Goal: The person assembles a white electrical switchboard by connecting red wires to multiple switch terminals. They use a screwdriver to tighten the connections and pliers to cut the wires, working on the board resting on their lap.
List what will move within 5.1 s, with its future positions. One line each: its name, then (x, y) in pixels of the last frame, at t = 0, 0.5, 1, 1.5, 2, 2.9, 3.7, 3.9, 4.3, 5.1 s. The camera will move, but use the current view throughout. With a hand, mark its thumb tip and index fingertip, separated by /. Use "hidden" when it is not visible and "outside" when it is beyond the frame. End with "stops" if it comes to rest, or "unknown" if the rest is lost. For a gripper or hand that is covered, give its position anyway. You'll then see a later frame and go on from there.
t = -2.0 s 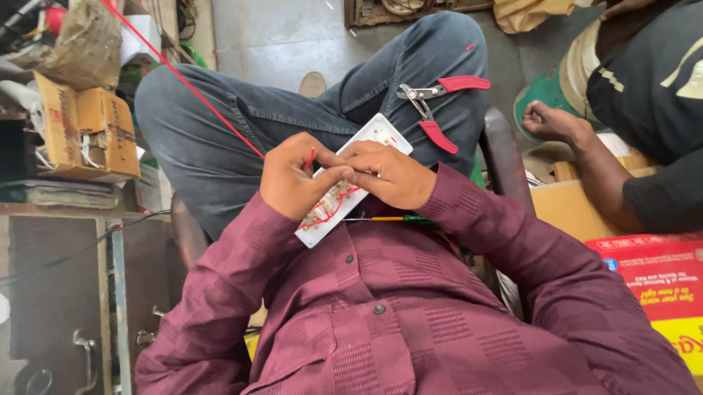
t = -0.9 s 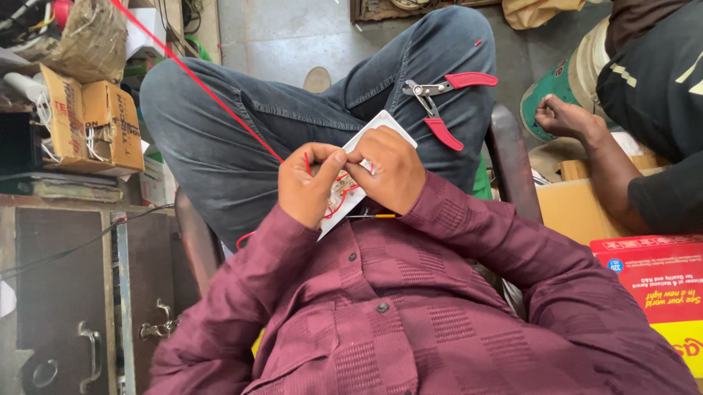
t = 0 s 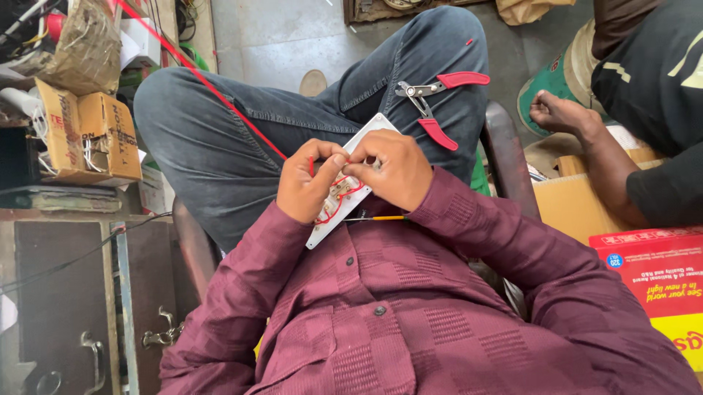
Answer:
white switchboard with red wiring: (349, 183) (358, 176) (349, 167) (344, 178) (342, 179) (347, 177) stops
green and yellow screwdriver: (390, 217) (390, 217) (390, 217) (390, 217) (390, 217) (390, 217) (385, 221) (392, 203) (401, 134) (369, 142)
long red wire: (220, 97) (224, 99) (232, 99) (242, 108) (249, 109) (260, 102) (271, 105) (278, 101) (291, 99) (289, 98)
left hand: (341, 158)/(344, 155) (363, 150)/(360, 146) (368, 158)/(362, 158) (376, 163)/(368, 165) (378, 164)/(369, 169) (382, 160)/(382, 154) (385, 151)/(387, 137) (386, 151)/(390, 138) (387, 146)/(400, 139) (388, 149)/(401, 143)
right hand: (350, 171)/(362, 165) (390, 125)/(385, 131) (398, 143)/(400, 134) (398, 154)/(403, 149) (391, 154)/(397, 148) (415, 228)/(406, 209) (429, 231)/(413, 212) (446, 202)/(438, 188) (469, 121)/(466, 113) (427, 126)/(429, 114)

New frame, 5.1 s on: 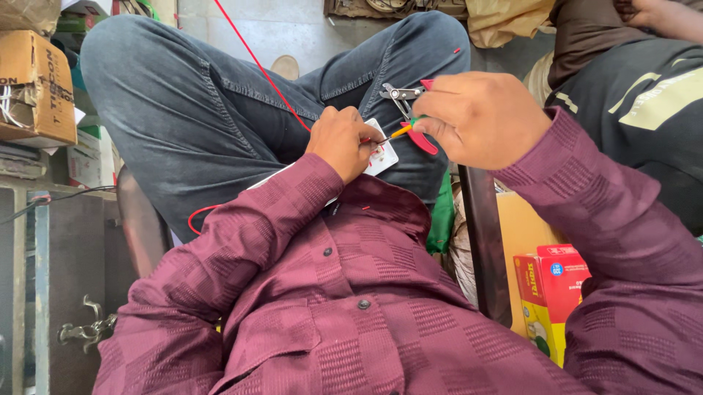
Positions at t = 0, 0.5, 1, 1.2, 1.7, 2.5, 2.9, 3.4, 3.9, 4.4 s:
white switchboard with red wiring: (327, 170) (324, 169) (323, 169) (323, 169) (323, 171) (322, 168) (322, 171) (317, 178) (331, 169) (309, 102)
green and yellow screwdriver: (409, 128) (408, 128) (405, 128) (406, 130) (403, 133) (401, 124) (400, 129) (444, 144) (377, 142) (398, 122)
long red wire: (269, 79) (261, 72) (260, 73) (260, 73) (264, 75) (258, 68) (263, 74) (134, 90) (83, 114) (139, 88)
left hand: (367, 146)/(380, 141) (365, 145)/(378, 140) (364, 147)/(377, 141) (364, 147)/(375, 142) (364, 149)/(376, 145) (363, 147)/(374, 143) (362, 148)/(373, 145) (261, 149)/(261, 132) (290, 183)/(269, 185) (266, 144)/(258, 163)
right hand: (418, 127)/(421, 115) (403, 125)/(406, 112) (398, 125)/(402, 109) (406, 126)/(400, 106) (397, 124)/(405, 115) (400, 127)/(401, 110) (402, 128)/(408, 119) (462, 146)/(463, 134) (406, 127)/(397, 128) (413, 143)/(401, 121)

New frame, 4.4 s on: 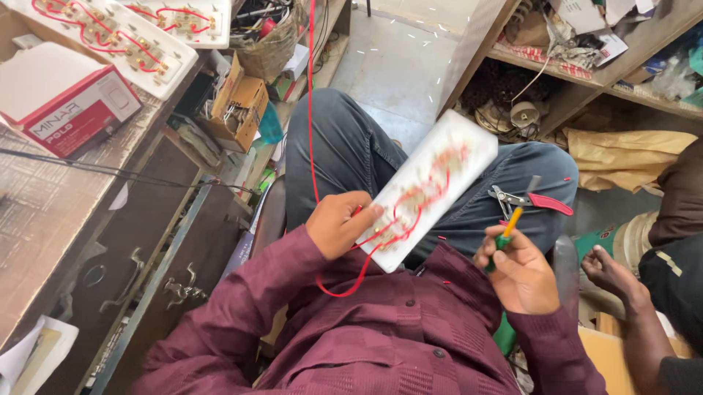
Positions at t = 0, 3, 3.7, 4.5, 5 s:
green and yellow screwdriver: (506, 233) (470, 231) (458, 258) (481, 273) (418, 288)
long red wire: (311, 143) hidden (226, 200) (338, 130) (322, 169)
right hand: (501, 255)/(495, 232) (449, 238)/(447, 215) (452, 271)/(450, 254) (483, 283)/(467, 272) (433, 293)/(427, 278)

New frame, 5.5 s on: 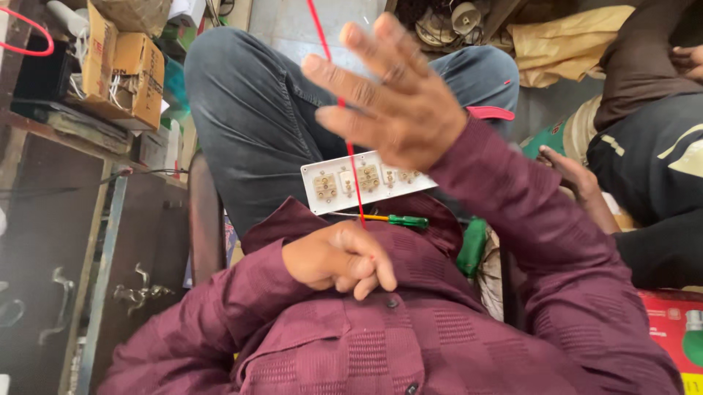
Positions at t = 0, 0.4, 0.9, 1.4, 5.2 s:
red-handled wire cutter pliers: (483, 114) (483, 114) (483, 114) (463, 136) (423, 166)
long red wire: (343, 110) (366, 99) (307, 95) (343, 87) (323, 40)
left hand: (360, 261)/(379, 279) (272, 222)/(298, 201) (329, 189)/(322, 183) (317, 158)/(324, 148) unknown
right hand: (359, 123)/(341, 117) (376, 144)/(357, 142) (446, 190)/(449, 161) (450, 181)/(465, 117) (424, 203)/(409, 158)

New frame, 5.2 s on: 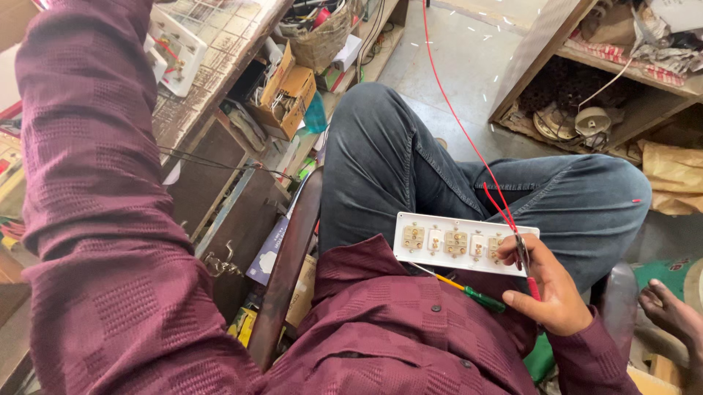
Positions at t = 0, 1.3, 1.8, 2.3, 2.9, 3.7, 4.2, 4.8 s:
red-handled wire cutter pliers: (526, 267) (533, 265) (533, 264) (532, 272) (532, 277) (603, 302) (510, 296) (502, 294)
long red wire: (459, 123) (457, 128) (455, 127) (452, 119) (458, 126) (469, 171) (454, 174) (456, 172)
right hand: (506, 300)/(503, 250) (511, 297)/(508, 247) (511, 297)/(508, 247) (510, 300)/(508, 249) (509, 306)/(506, 253) (553, 311)/(586, 266) (496, 309)/(515, 262) (494, 307)/(511, 270)

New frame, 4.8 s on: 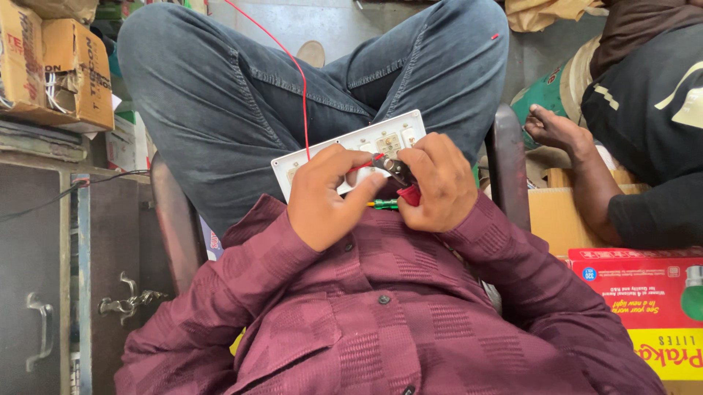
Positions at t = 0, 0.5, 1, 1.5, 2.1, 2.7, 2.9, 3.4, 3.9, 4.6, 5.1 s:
red-handled wire cutter pliers: (403, 180) (412, 180) (389, 209) (403, 209) stops
long red wire: (303, 75) (302, 60) (312, 74) (336, 65) (407, 48) (374, 67) (346, 66) (312, 75) (300, 78) (299, 78) (368, 80)
left hand: (377, 180)/(369, 165) (357, 161)/(357, 150) (353, 169)/(363, 160) (398, 184)/(398, 164) (380, 167)/(389, 149) (376, 172)/(382, 164) (376, 169)/(378, 156) (403, 160)/(399, 155) (398, 170)/(394, 161) (392, 171)/(392, 164) (392, 166)/(396, 149)
right hand: (404, 193)/(402, 154) (409, 209)/(406, 156) (386, 223)/(378, 190) (395, 180)/(405, 171) (405, 157)/(411, 156) (402, 172)/(402, 168) (411, 171)/(409, 161) (418, 158)/(421, 150) (412, 162)/(416, 155) (419, 160)/(419, 144) (433, 160)/(434, 154)

